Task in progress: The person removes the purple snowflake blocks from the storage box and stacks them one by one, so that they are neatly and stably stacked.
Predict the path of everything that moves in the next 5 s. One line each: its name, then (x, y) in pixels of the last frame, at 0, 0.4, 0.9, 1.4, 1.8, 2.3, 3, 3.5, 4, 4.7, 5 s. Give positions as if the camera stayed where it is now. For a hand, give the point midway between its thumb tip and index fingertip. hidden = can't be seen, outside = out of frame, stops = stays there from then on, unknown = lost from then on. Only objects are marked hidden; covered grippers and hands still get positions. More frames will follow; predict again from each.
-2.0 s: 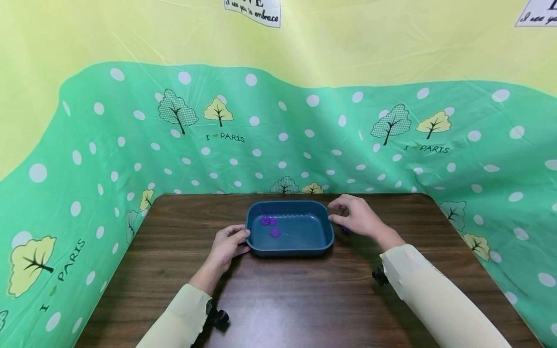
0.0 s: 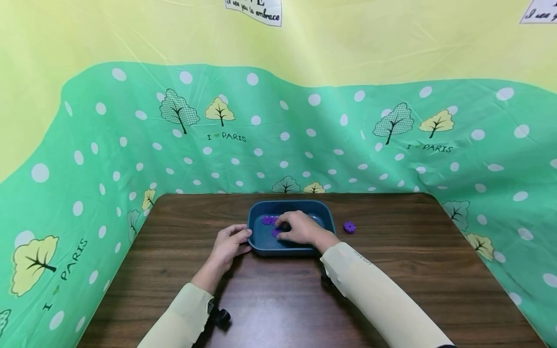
purple snowflake block: (277, 233) (277, 234) (276, 233) (276, 233) (279, 232) (285, 226) (297, 222) (315, 216) (330, 218) (350, 221) (351, 223)
right hand: (284, 233) (283, 235) (282, 235) (282, 234) (284, 232) (290, 229) (302, 224) (322, 219) (338, 219) (359, 222) (361, 225)

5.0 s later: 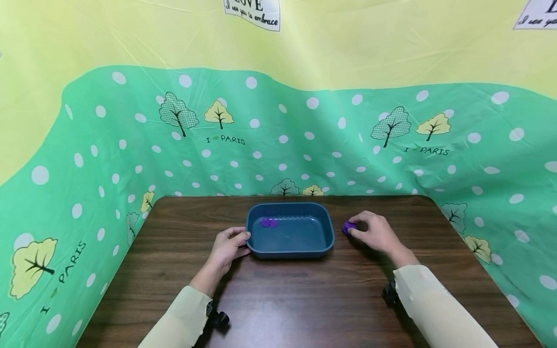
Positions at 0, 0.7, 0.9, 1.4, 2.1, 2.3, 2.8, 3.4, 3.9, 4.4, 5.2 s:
right hand: (359, 227) (357, 229) (358, 229) (356, 225) (336, 213) (327, 213) (304, 214) (291, 223) (284, 225) (282, 226) (283, 230)

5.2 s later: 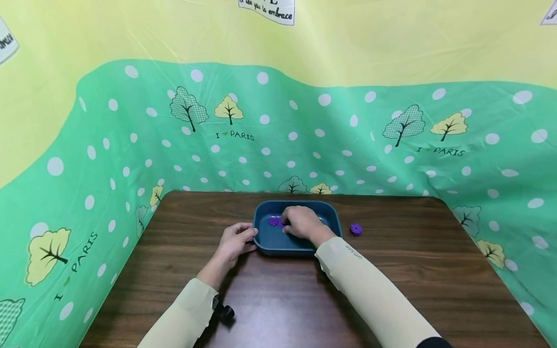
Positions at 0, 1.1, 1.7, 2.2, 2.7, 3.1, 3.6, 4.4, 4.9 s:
purple snowflake block: (281, 222) (281, 224) (285, 222) (287, 215) (296, 210) (308, 210) (326, 212) (350, 219) (356, 226)
right hand: (290, 228) (289, 228) (292, 225) (294, 218) (302, 213) (314, 213) (333, 216) (358, 220) (365, 227)

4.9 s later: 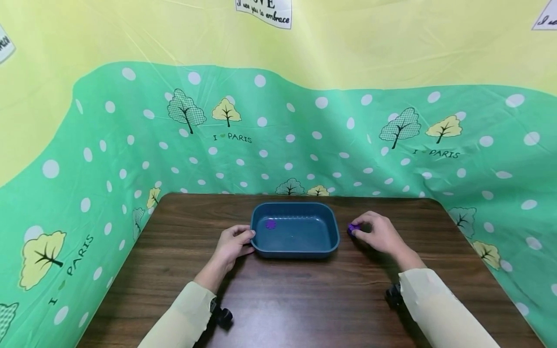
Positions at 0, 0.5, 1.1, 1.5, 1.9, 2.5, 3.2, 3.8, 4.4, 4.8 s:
right hand: (363, 228) (362, 231) (362, 231) (360, 228) (354, 220) (329, 213) (302, 220) (285, 225) (281, 228) (281, 231)

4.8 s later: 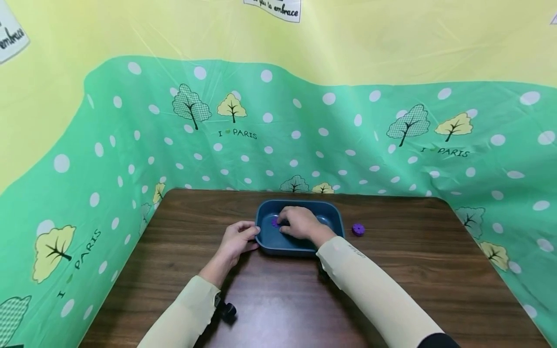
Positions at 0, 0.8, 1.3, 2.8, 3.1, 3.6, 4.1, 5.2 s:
purple snowflake block: (277, 222) (278, 225) (277, 225) (276, 226) (277, 225) (284, 224) (299, 220) (334, 214)
right hand: (286, 228) (286, 229) (284, 226) (283, 229) (285, 229) (290, 227) (304, 223) (342, 216)

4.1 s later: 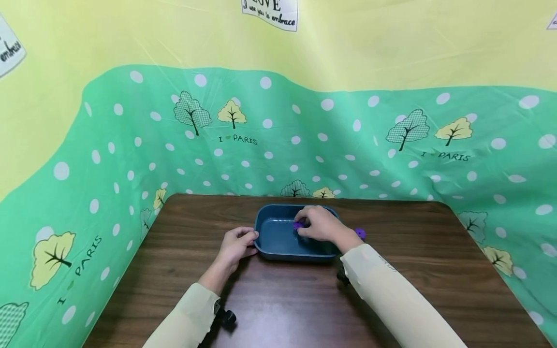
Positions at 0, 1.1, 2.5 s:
purple snowflake block: (298, 225) (333, 219) hidden
right hand: (304, 228) (342, 222) unknown

